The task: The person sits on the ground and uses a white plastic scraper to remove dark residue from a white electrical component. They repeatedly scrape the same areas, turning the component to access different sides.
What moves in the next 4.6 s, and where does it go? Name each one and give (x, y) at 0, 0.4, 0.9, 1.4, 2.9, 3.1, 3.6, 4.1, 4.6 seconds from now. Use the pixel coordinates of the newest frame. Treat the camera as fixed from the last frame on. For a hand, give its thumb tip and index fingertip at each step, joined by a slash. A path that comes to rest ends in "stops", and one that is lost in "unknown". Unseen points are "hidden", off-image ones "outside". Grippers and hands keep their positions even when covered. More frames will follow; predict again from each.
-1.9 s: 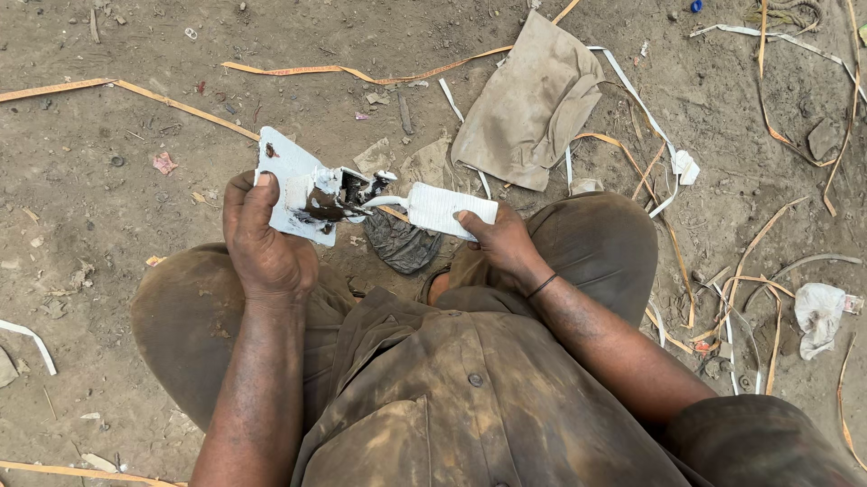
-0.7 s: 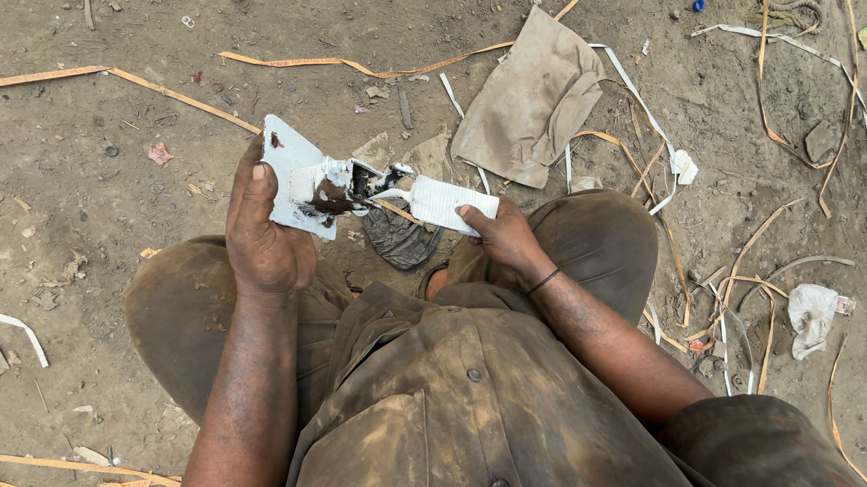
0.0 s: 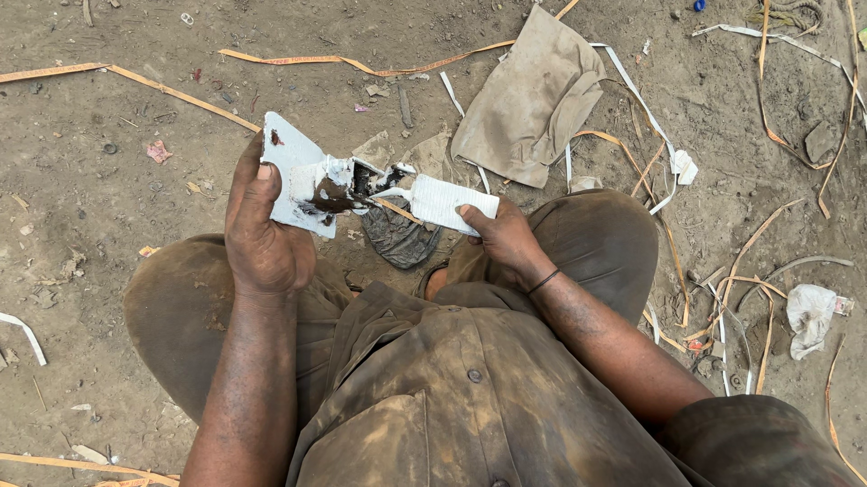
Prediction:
white metal pedal assembly with mounting bracket: (360, 187) (361, 186) (361, 186) (360, 184) (357, 194) (356, 184) (366, 155) (346, 154) (352, 167)
left hand: (264, 170)/(270, 129) (275, 174)/(272, 132) (274, 175)/(269, 131) (266, 173)/(268, 132) (272, 190)/(261, 146) (273, 179)/(265, 137) (281, 123)/(274, 90) (242, 110)/(253, 94) (293, 118)/(304, 96)
right hand: (463, 206)/(473, 209) (462, 208)/(469, 211) (462, 208)/(469, 212) (461, 207)/(469, 209) (460, 210)/(466, 208) (459, 210)/(464, 207) (456, 185)/(456, 196) (451, 202)/(451, 202) (462, 208)/(466, 204)

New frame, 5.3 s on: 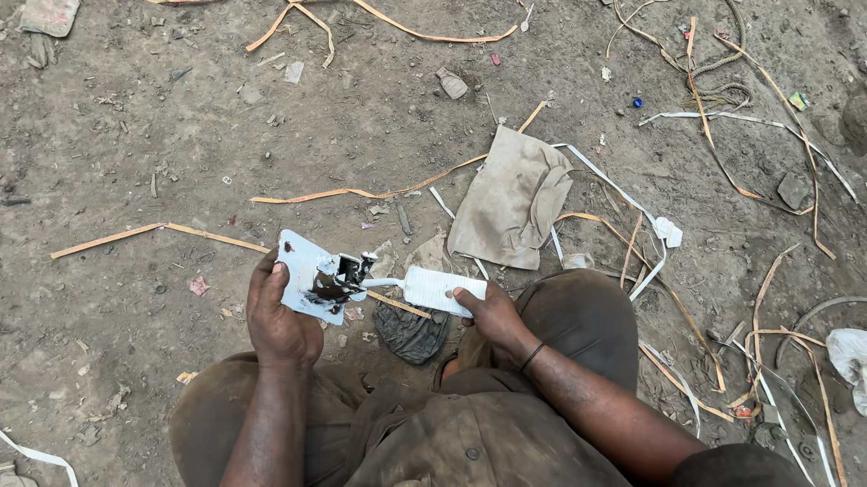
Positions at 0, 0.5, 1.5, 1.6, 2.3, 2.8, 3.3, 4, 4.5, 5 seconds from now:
white metal pedal assembly with mounting bracket: (356, 280) (350, 277) (348, 278) (347, 278) (346, 277) (346, 277) (348, 274) (374, 260) (378, 264) (374, 270)
left hand: (278, 268)/(283, 248) (269, 266)/(275, 245) (266, 268)/(269, 246) (265, 268)/(268, 245) (266, 267)/(268, 244) (269, 267)/(269, 245) (272, 263)/(270, 244) (297, 254)/(296, 235) (308, 259)/(307, 241) (309, 256)/(306, 238)
right hand: (456, 290)/(455, 294) (454, 288)/(454, 290) (445, 294)/(452, 291) (445, 293)/(452, 290) (444, 294)/(452, 290) (446, 295)/(452, 293) (446, 293)/(449, 293) (461, 276)/(470, 279) (464, 275)/(465, 276) unknown

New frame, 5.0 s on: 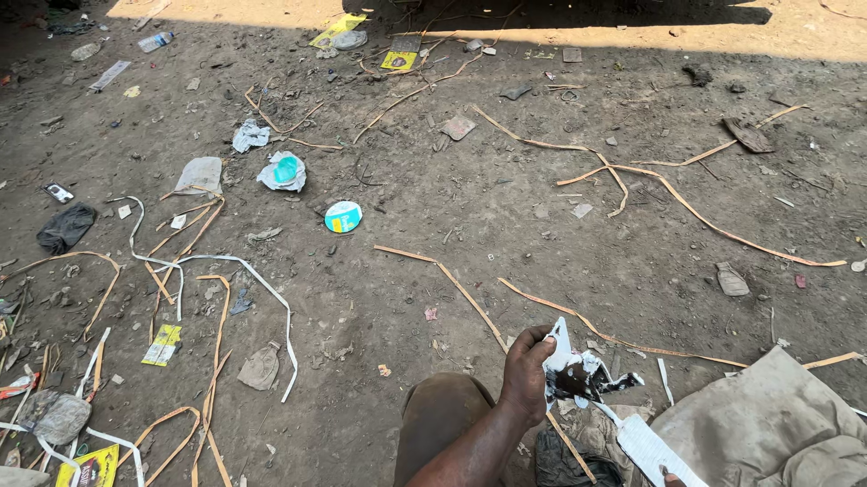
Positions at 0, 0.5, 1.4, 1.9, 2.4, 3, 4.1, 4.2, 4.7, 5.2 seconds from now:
white metal pedal assembly with mounting bracket: (593, 388) (583, 380) (573, 394) (571, 389) (576, 398) (576, 403) (572, 401) (570, 401) (559, 397) (588, 419)
left hand: (550, 343)/(553, 329) (542, 332)/(546, 321) (532, 347)/(535, 336) (529, 343)/(533, 331) (534, 350)/(539, 334) (537, 361)/(543, 337) (534, 362)/(540, 338) (531, 365)/(537, 339) (519, 366)/(530, 342) (551, 381)/(554, 357)

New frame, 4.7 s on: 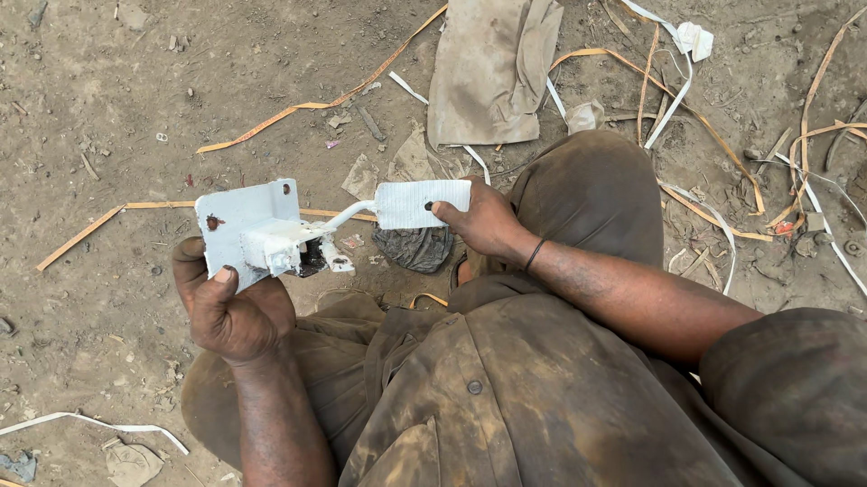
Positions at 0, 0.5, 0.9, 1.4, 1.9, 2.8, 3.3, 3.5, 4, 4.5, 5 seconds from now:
white metal pedal assembly with mounting bracket: (312, 238) (359, 219) (362, 217) (363, 216) (365, 207) (351, 208) (347, 214) (346, 214) (346, 212) (353, 203) (361, 202)
left hand: (224, 277)/(207, 243) (279, 244)/(259, 218) (277, 245)/(261, 218) (277, 244)/(261, 217) (278, 239)/(261, 214) (268, 235)/(253, 209) (264, 238)/(245, 211) (263, 239)/(245, 212) (255, 237)/(241, 213) (266, 233)/(241, 203) (276, 244)/(235, 193)
right hand: (436, 208)/(458, 188) (459, 201)/(464, 204) (462, 196)/(464, 196) (458, 200)/(469, 199) (457, 192)/(462, 193) (458, 198)/(459, 199) (457, 198)/(467, 192) (458, 197)/(473, 190) (456, 198)/(462, 193) (458, 198)/(467, 199) (456, 201)/(462, 203)

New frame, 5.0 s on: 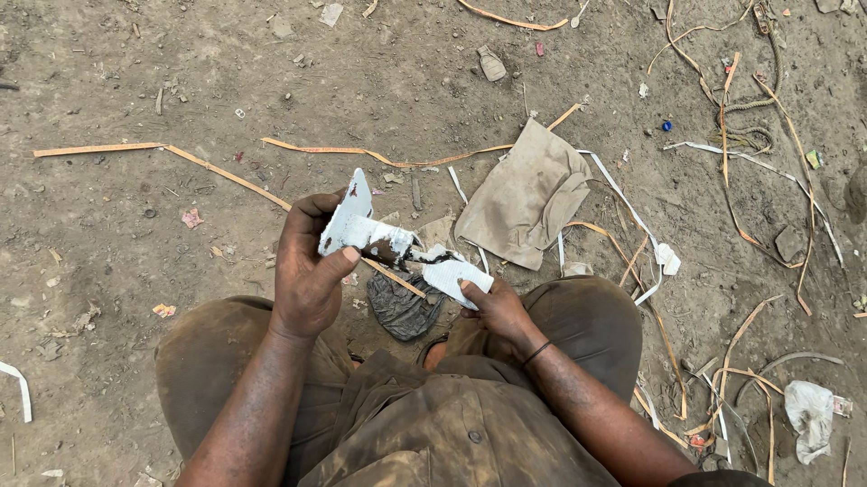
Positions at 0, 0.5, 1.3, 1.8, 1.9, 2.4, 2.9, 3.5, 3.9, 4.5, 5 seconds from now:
white metal pedal assembly with mounting bracket: (404, 249) (402, 243) (387, 252) (368, 257) (364, 257) (359, 261) (362, 263) (361, 264) (367, 261) (376, 262) (379, 260)
left hand: (354, 251)/(336, 196) (352, 239)/(339, 188) (335, 235)/(331, 203) (301, 250)/(305, 212) (297, 252)/(300, 210) (291, 256)/(298, 209) (296, 257)/(304, 216) (300, 257)/(305, 220) (307, 253)/(312, 218) (314, 246)/(317, 218) (318, 238)/(321, 213)

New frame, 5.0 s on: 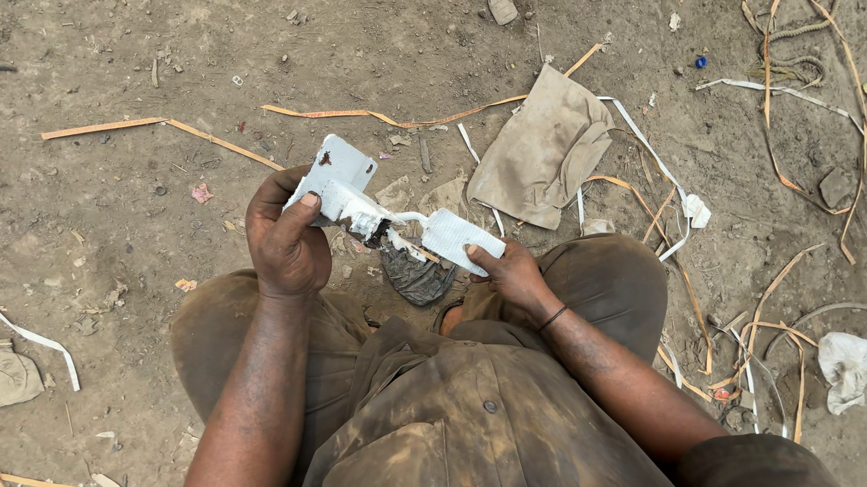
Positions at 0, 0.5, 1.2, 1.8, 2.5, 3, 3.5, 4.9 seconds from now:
white metal pedal assembly with mounting bracket: (379, 222) (385, 214) (377, 212) (378, 213) (380, 212) (367, 213) (359, 210) (384, 224)
left hand: (309, 200)/(311, 173) (311, 185)/(313, 167) (304, 176)/(304, 163) (300, 177)/(301, 165) (297, 178)/(301, 166) (268, 188)/(284, 167) (223, 188)/(261, 142) (258, 197)/(297, 163)
right hand: (471, 248)/(470, 252) (469, 249)/(467, 254) (468, 252)/(472, 259) (468, 253)/(471, 260) (468, 250)/(473, 261) (485, 246)/(490, 244) (491, 260)/(518, 269) (531, 245)/(548, 218)

